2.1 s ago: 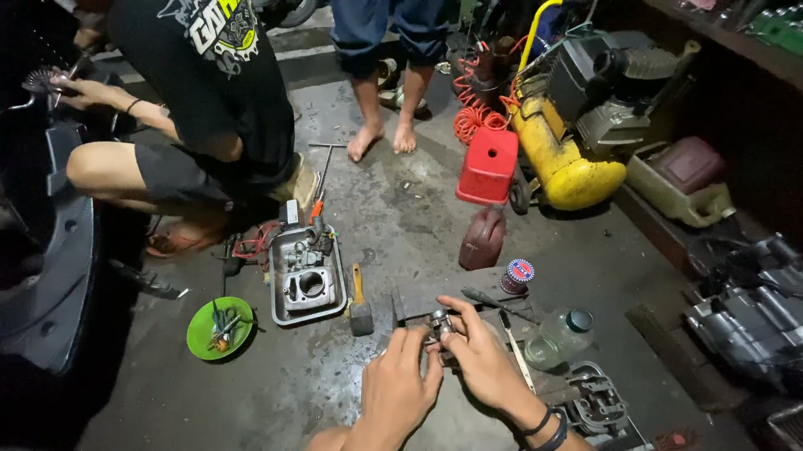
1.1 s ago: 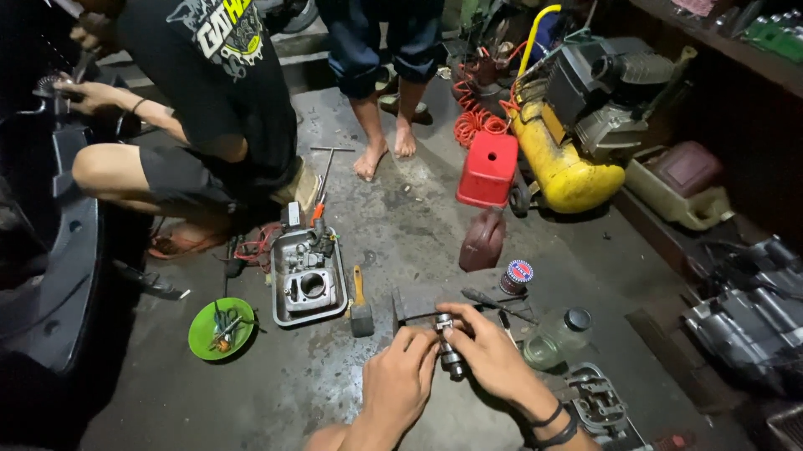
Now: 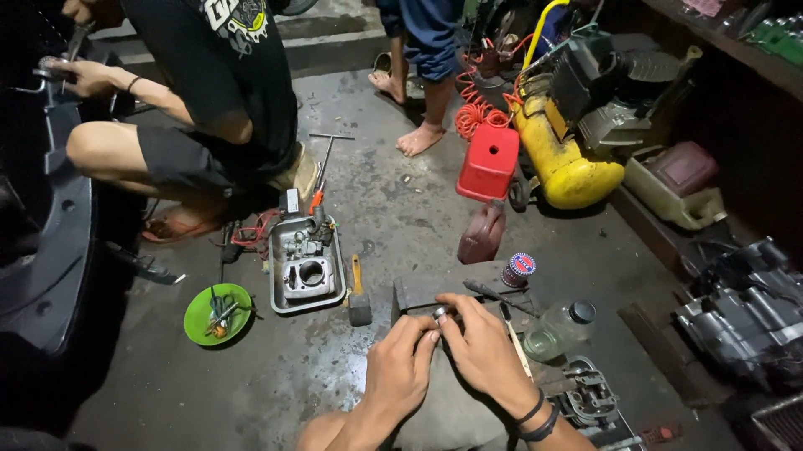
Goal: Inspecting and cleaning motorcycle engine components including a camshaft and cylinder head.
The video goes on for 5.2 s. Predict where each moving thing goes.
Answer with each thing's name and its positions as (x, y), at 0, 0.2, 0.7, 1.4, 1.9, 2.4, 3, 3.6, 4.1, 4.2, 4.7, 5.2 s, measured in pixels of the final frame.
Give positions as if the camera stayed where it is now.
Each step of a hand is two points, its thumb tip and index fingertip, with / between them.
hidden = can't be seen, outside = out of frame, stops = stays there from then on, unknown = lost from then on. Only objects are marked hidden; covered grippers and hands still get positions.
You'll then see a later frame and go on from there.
steel camshaft: (443, 323) (443, 322) (445, 327) (451, 325) (459, 314) (465, 319) (460, 316) (446, 319) (429, 322) (430, 323) (436, 329) (434, 330)
left hand: (432, 337)/(435, 327) (429, 335)/(432, 326) (424, 334)/(429, 323) (422, 331)/(427, 323) (411, 326)/(414, 317) (422, 335)/(423, 328) (426, 336)/(429, 327) (430, 337)/(432, 323) (432, 340)/(414, 306) (434, 341)/(415, 308) (443, 349)/(427, 315) (445, 350)/(427, 317)
right hand: (447, 322)/(441, 300) (449, 326)/(438, 298) (449, 350)/(444, 295) (448, 349)/(446, 302) (464, 326)/(466, 286) (482, 314)/(466, 282) (459, 331)/(454, 300) (442, 342)/(440, 303) (453, 349)/(440, 305) (457, 330)/(454, 296) (454, 341)/(455, 330) (453, 343)/(450, 332)

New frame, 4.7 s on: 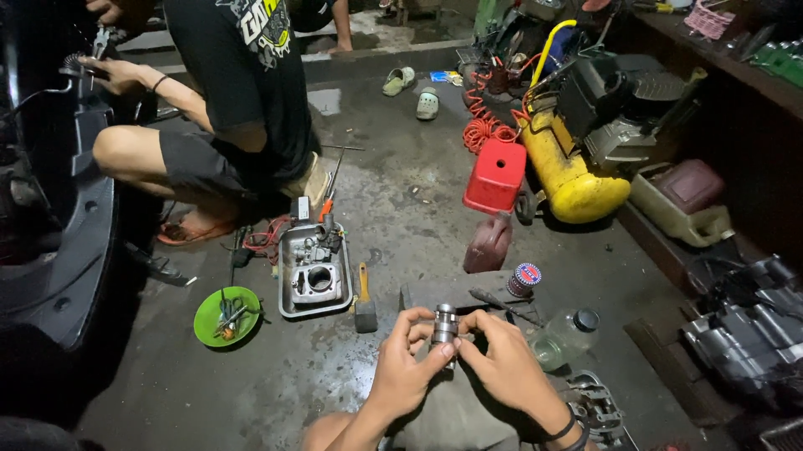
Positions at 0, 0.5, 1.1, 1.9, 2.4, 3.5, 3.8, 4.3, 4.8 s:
steel camshaft: (444, 332) (442, 333) (438, 331) (438, 329) (437, 328) (460, 340) (456, 340) (456, 337) (453, 335)
left hand: (451, 351)/(436, 319) (452, 353)/(436, 320) (443, 343)/(430, 318) (443, 339)/(425, 315) (446, 340)/(427, 311) (444, 366)/(452, 319) (437, 349)/(448, 322) stops
right hand: (461, 344)/(463, 334) (460, 347)/(457, 336) (450, 347)/(457, 346) (457, 344)/(457, 337) (459, 344)/(457, 334) (477, 339)/(466, 320) (473, 341)/(461, 322) (446, 356)/(450, 318) (448, 353)/(450, 320)

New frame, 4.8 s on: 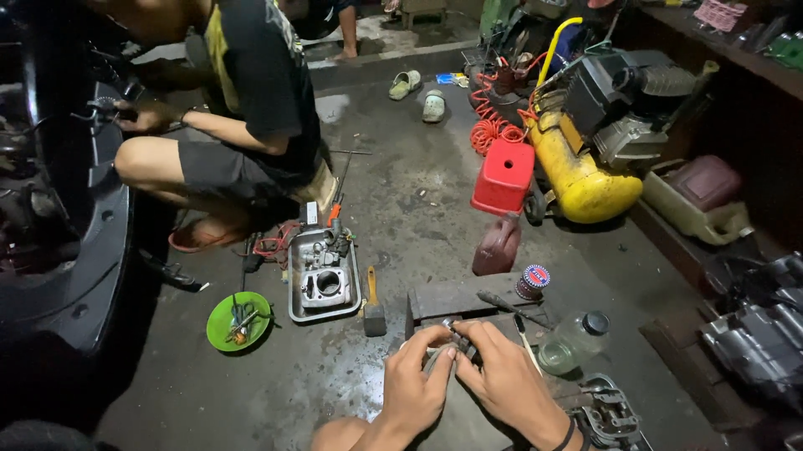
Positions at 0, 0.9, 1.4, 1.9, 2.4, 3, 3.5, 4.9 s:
steel camshaft: (460, 342) (471, 354) (467, 346) (463, 347) (465, 366) (472, 375) (475, 368) (466, 352)
grey cloth rag: (462, 420) (459, 424) (462, 423) (465, 424) (462, 425) (465, 441) (465, 430) (470, 424)
left hand: (448, 354)/(447, 334) (454, 355)/(456, 338) (452, 356)/(454, 346) (453, 358)/(455, 348) (446, 353)/(448, 345) (444, 350)/(446, 340) (432, 350)/(432, 342) (462, 362)/(458, 337)
right hand: (456, 361)/(457, 328) (466, 367)/(464, 339) (468, 361)/(468, 337) (469, 354)/(469, 343) (463, 373)/(468, 368) (465, 391)/(472, 378) (474, 386)/(482, 376) (492, 331)/(487, 323)

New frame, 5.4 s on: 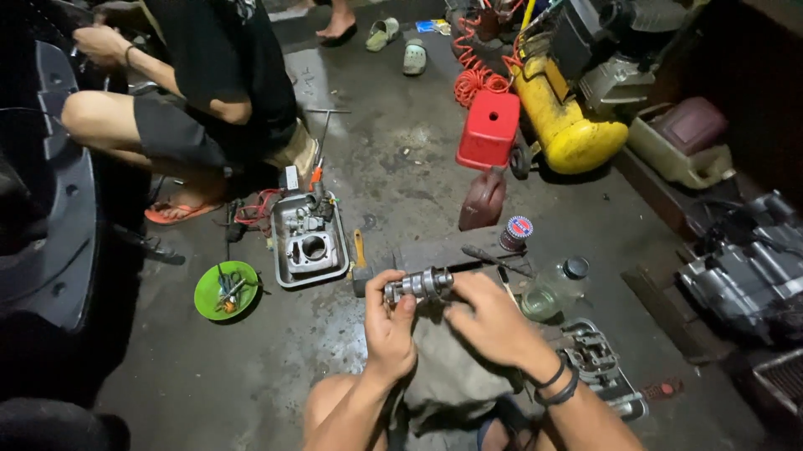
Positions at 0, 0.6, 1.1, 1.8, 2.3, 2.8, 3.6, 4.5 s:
steel camshaft: (419, 286) (409, 279) (433, 285) (444, 303) (449, 290) (447, 286) (444, 285) (432, 302)
left hand: (413, 299)/(401, 274) (408, 295)/(394, 273) (432, 301)/(425, 274) (450, 319)/(447, 284) (467, 326)/(445, 272) (440, 310)/(440, 306) (437, 303)/(436, 283) (448, 314)/(444, 288)
right hand: (454, 315)/(440, 283) (465, 333)/(471, 329) (466, 313)/(469, 305) (469, 310)/(470, 310) (470, 307)/(475, 305) (467, 308)/(475, 308) (465, 304)/(475, 306) (465, 296)/(473, 294)

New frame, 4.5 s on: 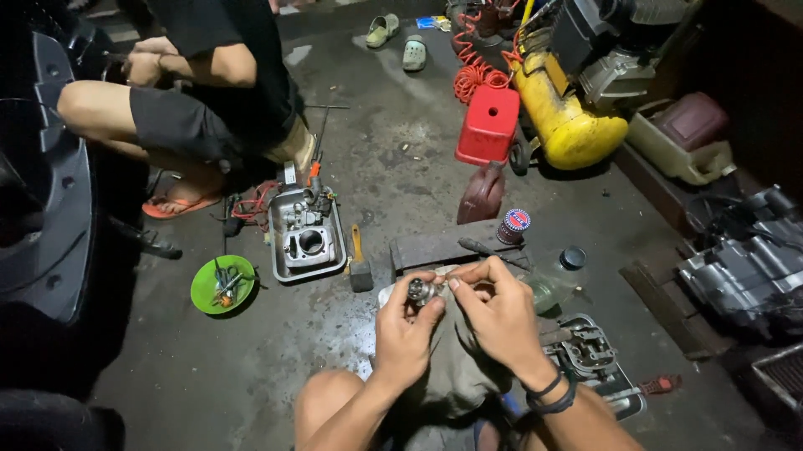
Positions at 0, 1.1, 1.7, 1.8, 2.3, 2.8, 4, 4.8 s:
steel camshaft: (423, 293) (431, 299) (439, 312) (439, 312) (451, 325) (449, 318) (442, 301) (422, 296)
left hand: (439, 305)/(435, 279) (447, 308)/(440, 280) (456, 329)/(449, 294) (452, 329)/(446, 294) (459, 342)/(458, 307) (451, 337)/(460, 304) (436, 314)/(441, 271) (412, 301)/(409, 267)
right hand: (456, 286)/(464, 285) (460, 305)/(460, 296) (464, 302)/(466, 298) (464, 300)/(468, 296) (463, 296)/(467, 293) (467, 290)/(472, 289) (461, 284)/(467, 287) (464, 319)/(459, 312)

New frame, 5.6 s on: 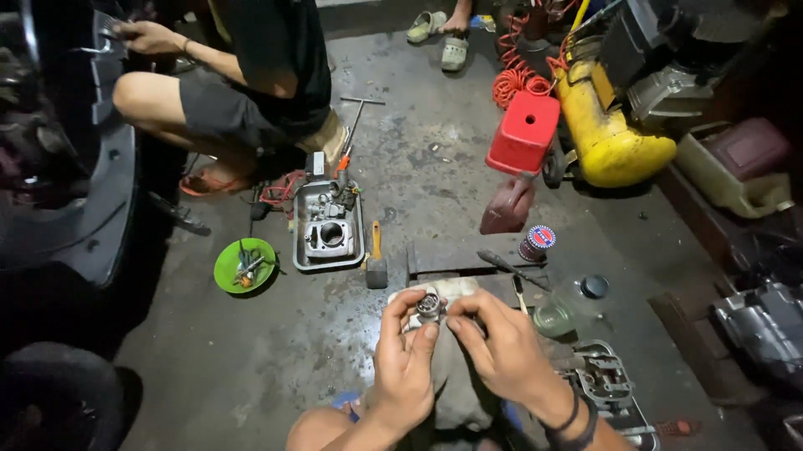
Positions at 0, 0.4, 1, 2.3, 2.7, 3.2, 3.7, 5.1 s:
steel camshaft: (428, 308) (433, 315) (468, 295) (478, 327) (476, 336) (467, 336) (483, 355) (475, 356)
grey cloth rag: (457, 382) (456, 391) (461, 396) (455, 401) (454, 404) (451, 407) (452, 406) (464, 411)
left hand: (432, 329)/(421, 294) (434, 335)/(429, 298) (463, 314)/(466, 284) (461, 331)/(465, 341) (461, 333)/(467, 335) (448, 325)/(455, 320) (456, 335)/(459, 341) (460, 355)/(462, 355)
right hand: (457, 326)/(455, 312) (463, 335)/(438, 315) (482, 322)/(452, 297) (490, 347)/(480, 322) (495, 346)/(482, 332) (478, 354)/(470, 322) (502, 366)/(491, 333) (476, 348)/(468, 317)

